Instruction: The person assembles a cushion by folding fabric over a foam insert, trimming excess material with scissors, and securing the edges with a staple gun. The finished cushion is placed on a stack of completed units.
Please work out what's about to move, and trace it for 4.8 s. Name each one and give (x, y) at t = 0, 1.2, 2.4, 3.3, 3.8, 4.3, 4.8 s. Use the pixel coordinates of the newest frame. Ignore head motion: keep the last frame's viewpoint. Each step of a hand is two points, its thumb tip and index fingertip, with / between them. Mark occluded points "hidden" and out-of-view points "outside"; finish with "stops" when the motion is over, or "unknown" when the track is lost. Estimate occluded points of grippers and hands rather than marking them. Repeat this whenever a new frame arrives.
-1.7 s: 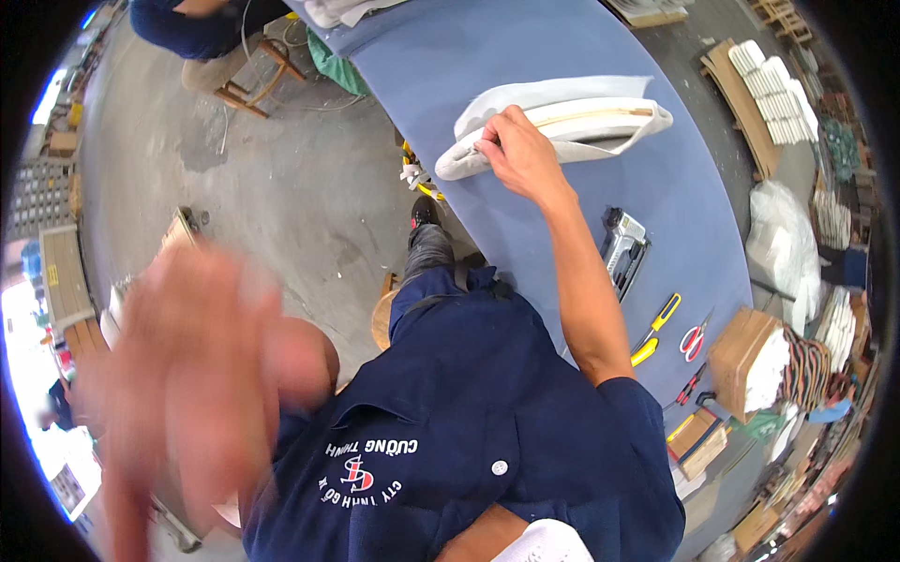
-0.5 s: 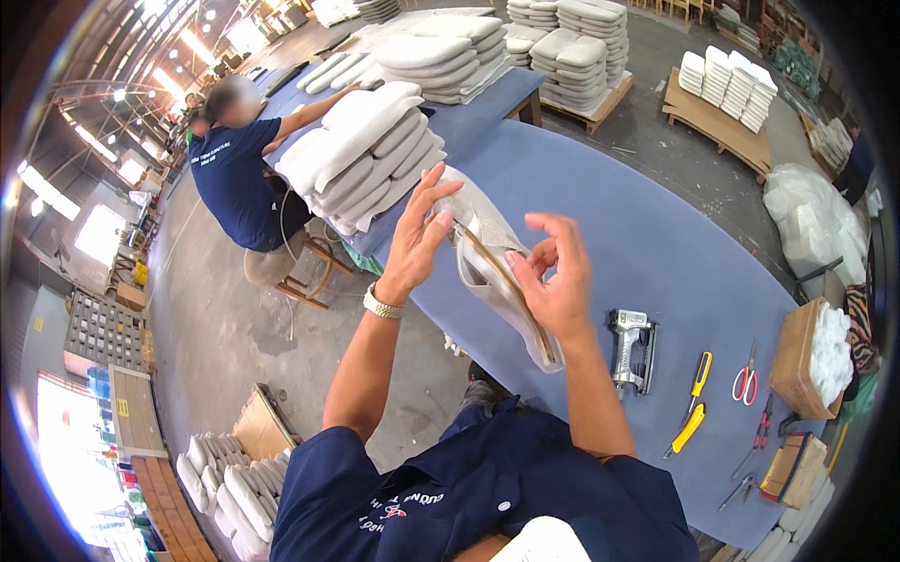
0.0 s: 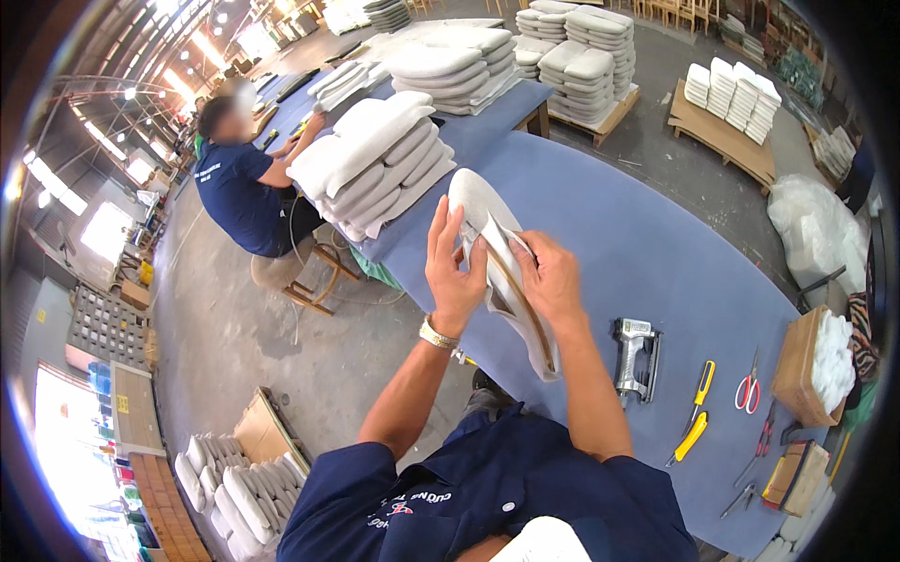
grey fabric-covered cushion: (503, 270) (506, 254) (518, 264) (515, 267) (522, 270) (527, 271) (506, 268)
red and white scissors: (750, 388) (750, 388) (622, 347) (536, 309) (545, 309) (549, 317) (526, 323)
left hand: (481, 240)/(462, 206) (443, 222)/(443, 205) (479, 258)/(483, 239) (479, 253)/(483, 241) (488, 265)/(492, 257) (492, 271)/(498, 266) (475, 270)/(474, 269)
right hand: (513, 247)/(512, 236) (708, 400)/(713, 395) (607, 362)/(604, 338) (524, 326)/(521, 314) (527, 333)/(535, 313) (528, 340)/(538, 317) (506, 342)/(519, 328)

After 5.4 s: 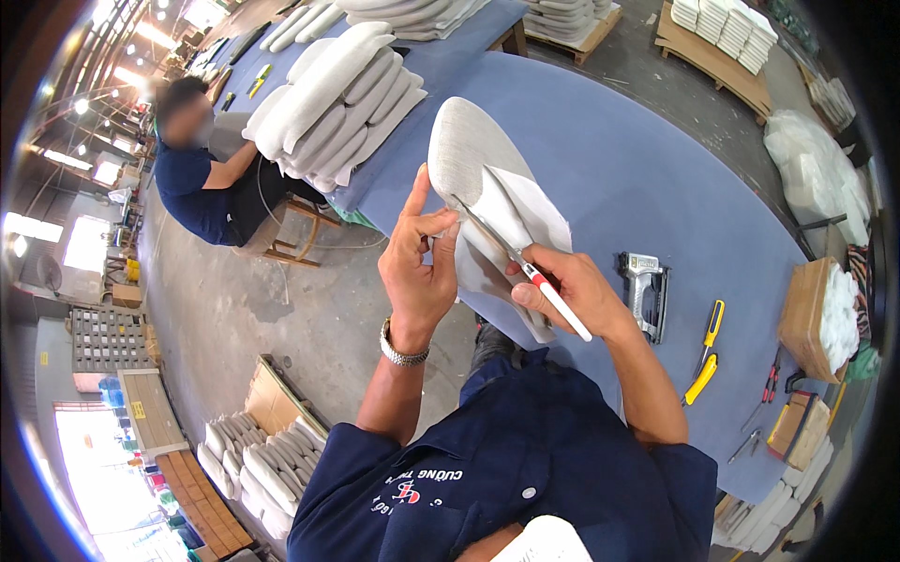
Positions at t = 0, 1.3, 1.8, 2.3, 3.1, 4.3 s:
grey fabric-covered cushion: (495, 214) (501, 213) (510, 214) (510, 211) (525, 216) (517, 202)
red and white scissors: (527, 270) (534, 268) (542, 269) (543, 260) (559, 270) (545, 249)
left hand: (454, 221)/(447, 224) (456, 223)/(449, 220) (465, 222)/(460, 222) (450, 206)/(442, 206) (465, 148)/(460, 140) (440, 103)/(441, 102)
right hand: (508, 293)/(517, 274) (510, 290)/(520, 270) (513, 290)/(527, 267) (520, 278)/(520, 260) (529, 298)/(535, 275) (509, 272)/(527, 240)

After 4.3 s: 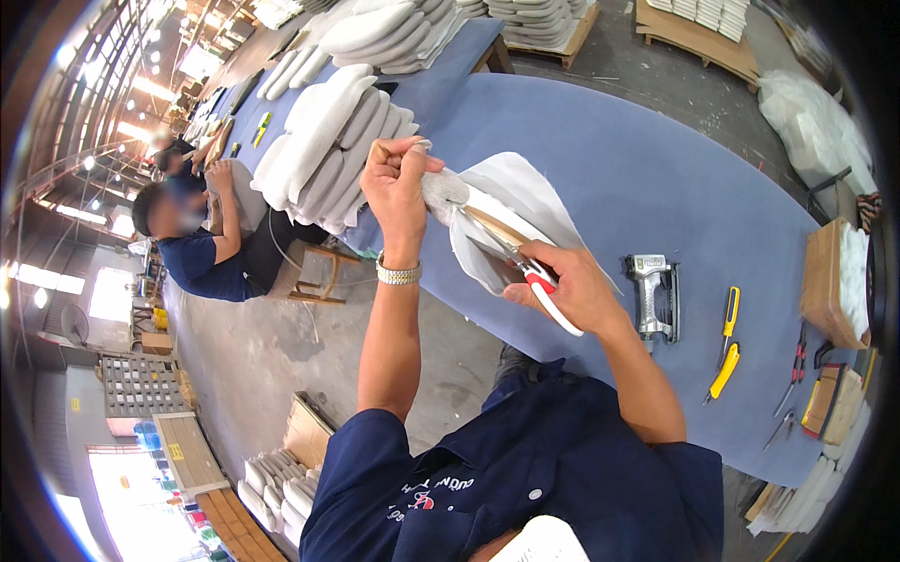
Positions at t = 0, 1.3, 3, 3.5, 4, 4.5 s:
grey fabric-covered cushion: (503, 228) (465, 266) (556, 294) (547, 277) (483, 239) (567, 250)
red and white scissors: (529, 273) (722, 348) (721, 363) stops
left hand: (416, 145)/(417, 143) (357, 211)/(357, 211) (470, 327)/(472, 328) (520, 254)/(537, 247) (449, 247)/(392, 190) (533, 332)/(516, 304)
right hand: (501, 297)/(520, 262) (719, 336)/(730, 323) (586, 225)/(633, 204) (599, 231)/(593, 229) (503, 155)/(516, 163) (512, 255)/(515, 251)

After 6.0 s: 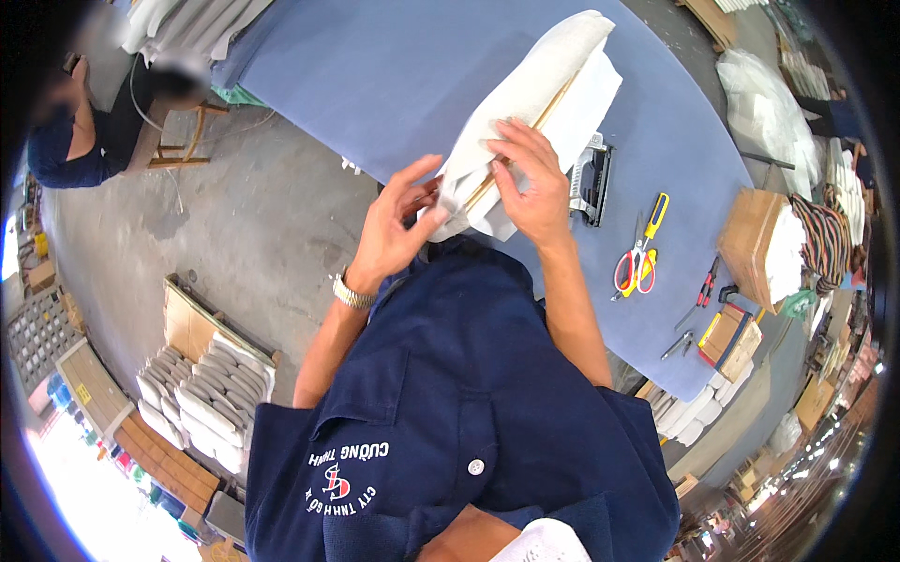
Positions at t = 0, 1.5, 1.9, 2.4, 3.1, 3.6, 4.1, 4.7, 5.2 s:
grey fabric-covered cushion: (523, 133) (456, 79) (452, 79) (442, 147) (458, 205) (473, 195) (476, 191) (480, 202) (477, 193)
red and white scissors: (637, 261) (637, 261) (637, 261) (637, 261) (637, 261) (637, 261) (637, 261) (630, 253) (619, 231)
left hand: (449, 217)/(437, 170) (473, 71)/outside (441, 78)/(485, 17) (505, 61)/(565, 28) (537, 125)/(545, 105) (536, 119)/(551, 113) (535, 122)/(549, 119) stops
right hand: (495, 163)/(491, 145) (501, 25)/(495, 68) (513, 29)/(492, 59) (584, 74)/(524, 42) (549, 141)/(527, 139) (553, 137)/(538, 147) (544, 136)/(527, 137) (617, 276)/(638, 264) (580, 232)/(592, 207)

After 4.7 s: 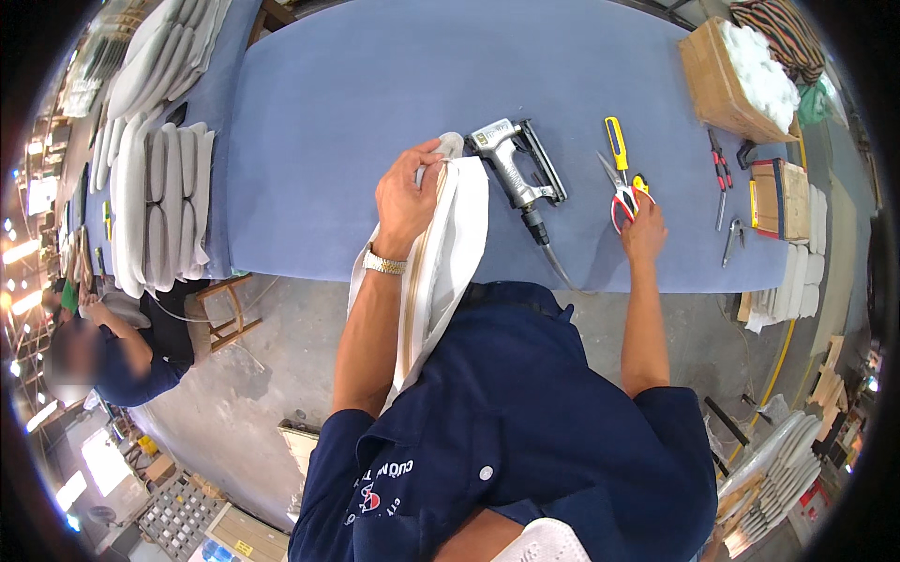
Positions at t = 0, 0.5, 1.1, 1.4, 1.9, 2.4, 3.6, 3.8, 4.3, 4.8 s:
grey fabric-covered cushion: (433, 264) (426, 258) (417, 262) (414, 259) (415, 260) (417, 263) (418, 262) (423, 264) (423, 261) (424, 271)
red and white scissors: (623, 195) (556, 208) (455, 239) (448, 236) (446, 232) (448, 230) (450, 228) (482, 253) (586, 211) (582, 187)
left hand: (437, 163)/(435, 158) (438, 166)/(438, 156) (433, 155)/(430, 151) (433, 158)/(429, 155) (440, 165)/(438, 160) (438, 161)/(436, 157) (436, 157)/(435, 155) (439, 157)/(437, 156) (441, 160)/(439, 154) (467, 207)/(431, 142)
right hand: (629, 223)/(641, 198) (532, 230)/(534, 196) (454, 206)/(430, 232) (448, 204)/(425, 228) (444, 202)/(429, 228) (440, 203)/(428, 229) (450, 204)/(429, 225) (481, 234)/(464, 243) (573, 217)/(591, 205) (560, 188)/(563, 170)

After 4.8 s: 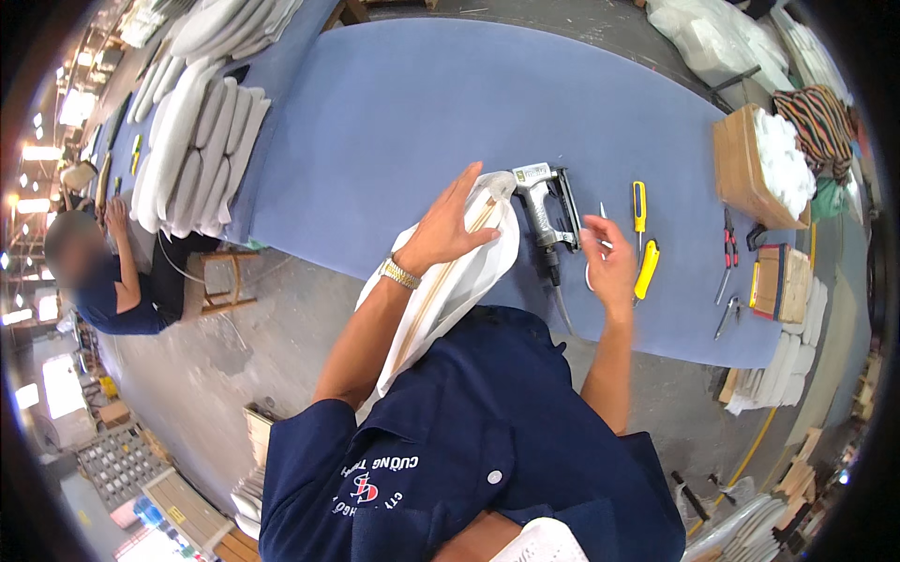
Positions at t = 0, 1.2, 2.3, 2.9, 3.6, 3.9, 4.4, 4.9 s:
grey fabric-covered cushion: (443, 281) (464, 292) (402, 189) (386, 194) (359, 201) (364, 200) (363, 233) (338, 220)
left hand: (497, 232)/(479, 166) (384, 277)/(380, 284) (397, 278)/(361, 251) (367, 177)/(333, 167) (313, 225)/(320, 236) (314, 229)/(318, 230) (322, 234)/(335, 242) (373, 188)/(392, 143)
right hand: (583, 234)/(589, 219) (557, 226)/(545, 258) (435, 140)/(442, 146) (406, 120)/(413, 135) (400, 152)/(409, 168) (421, 131)/(428, 120) (413, 130)/(416, 128) (394, 174)/(400, 172)

